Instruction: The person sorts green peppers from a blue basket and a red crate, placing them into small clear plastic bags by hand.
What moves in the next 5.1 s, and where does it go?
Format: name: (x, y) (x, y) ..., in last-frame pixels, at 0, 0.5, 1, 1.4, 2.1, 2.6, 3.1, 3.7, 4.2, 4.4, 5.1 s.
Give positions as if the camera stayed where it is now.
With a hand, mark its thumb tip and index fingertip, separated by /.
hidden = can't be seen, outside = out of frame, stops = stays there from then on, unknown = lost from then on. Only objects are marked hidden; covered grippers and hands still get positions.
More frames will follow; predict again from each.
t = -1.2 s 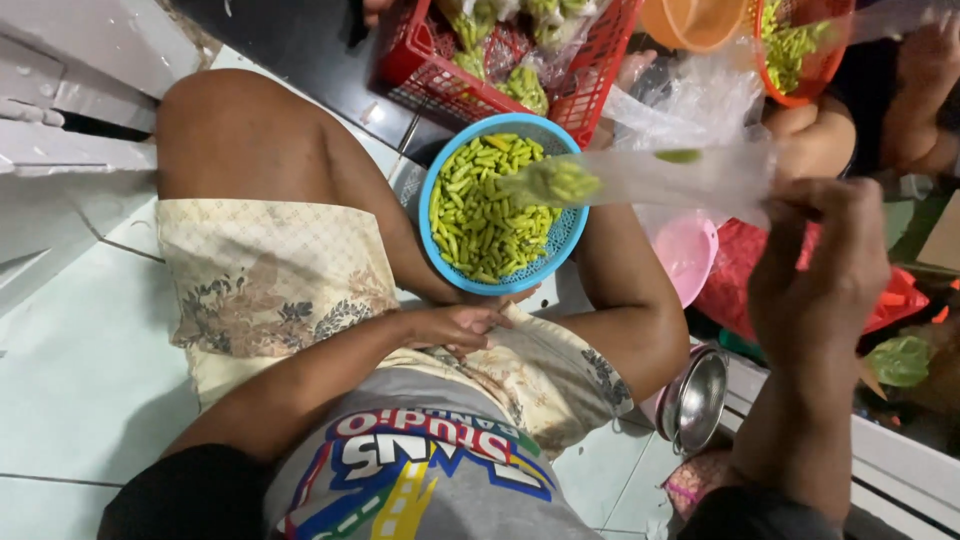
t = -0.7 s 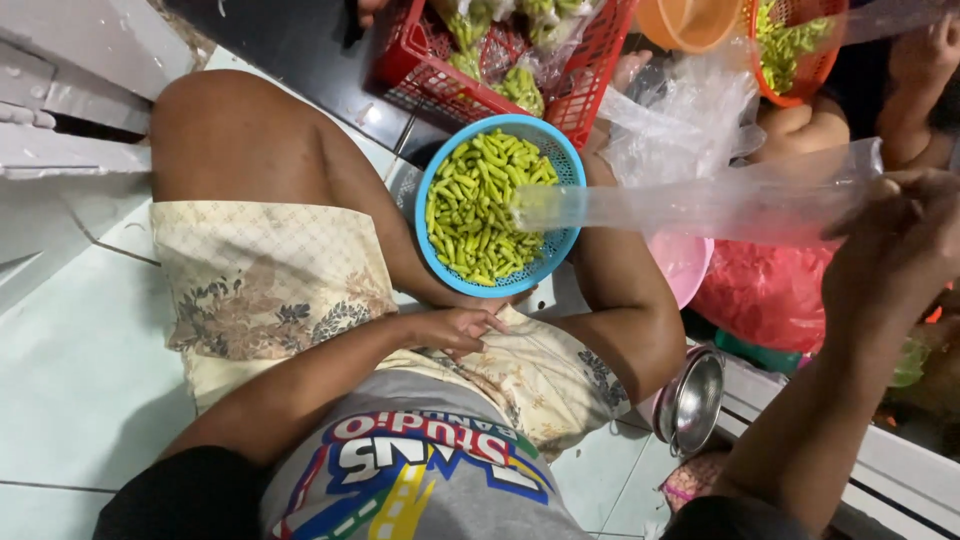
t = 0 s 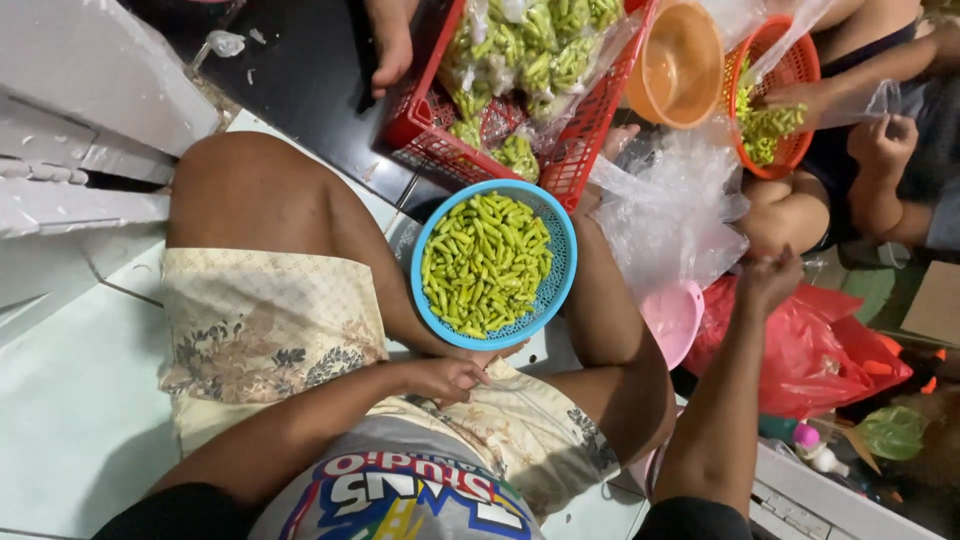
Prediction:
small clear bag of green peppers: hidden (497, 113) (565, 212) (482, 415) (455, 410) (453, 401) (452, 390) (448, 403) (496, 389) (520, 377) (541, 365)
left hand: (465, 402)/(486, 386) (462, 402)/(486, 394) (465, 387)/(490, 372) (453, 413)/(480, 384) (433, 424)/(428, 424) (428, 427)/(430, 428) (429, 423)/(434, 428) (427, 426)/(431, 433) (456, 395)/(460, 388) (492, 354)/(502, 351) (510, 330)/(498, 343)
right hand: (767, 258)/(784, 242) (494, 99)/(516, 77) (622, 223)/(605, 227) (503, 413)/(508, 431) (541, 352)/(545, 341) (509, 207)/(519, 185) (501, 156)/(500, 125) (565, 295)/(575, 276) (490, 420)/(512, 380) (524, 400)/(542, 382) (578, 390)/(577, 390)

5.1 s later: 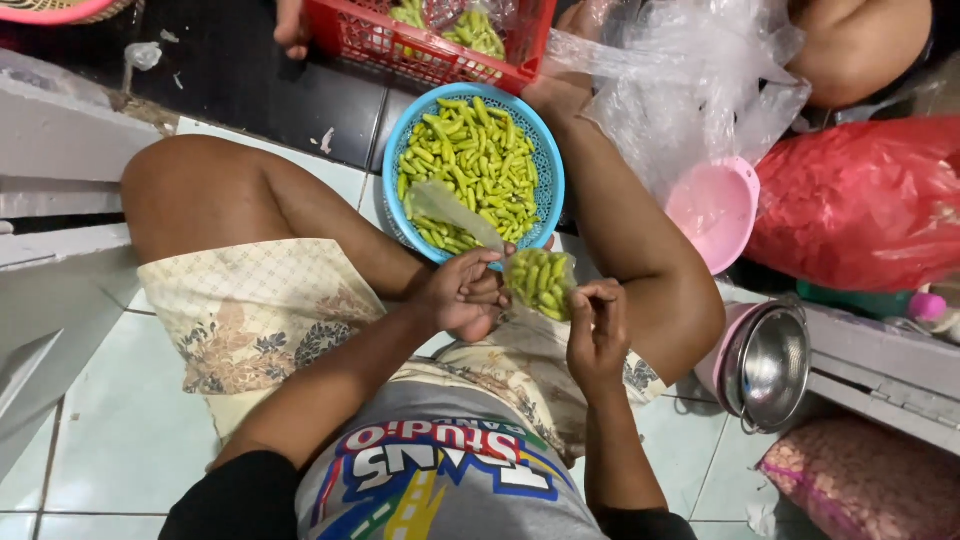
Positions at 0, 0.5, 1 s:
small clear bag of green peppers: (534, 279) (549, 232) (551, 211)
left hand: (497, 251)/(485, 269) (496, 330)/(534, 313) (487, 322)/(480, 319)
right hand: (577, 295)/(576, 295) (620, 239)/(628, 241) (715, 161)/(729, 161)

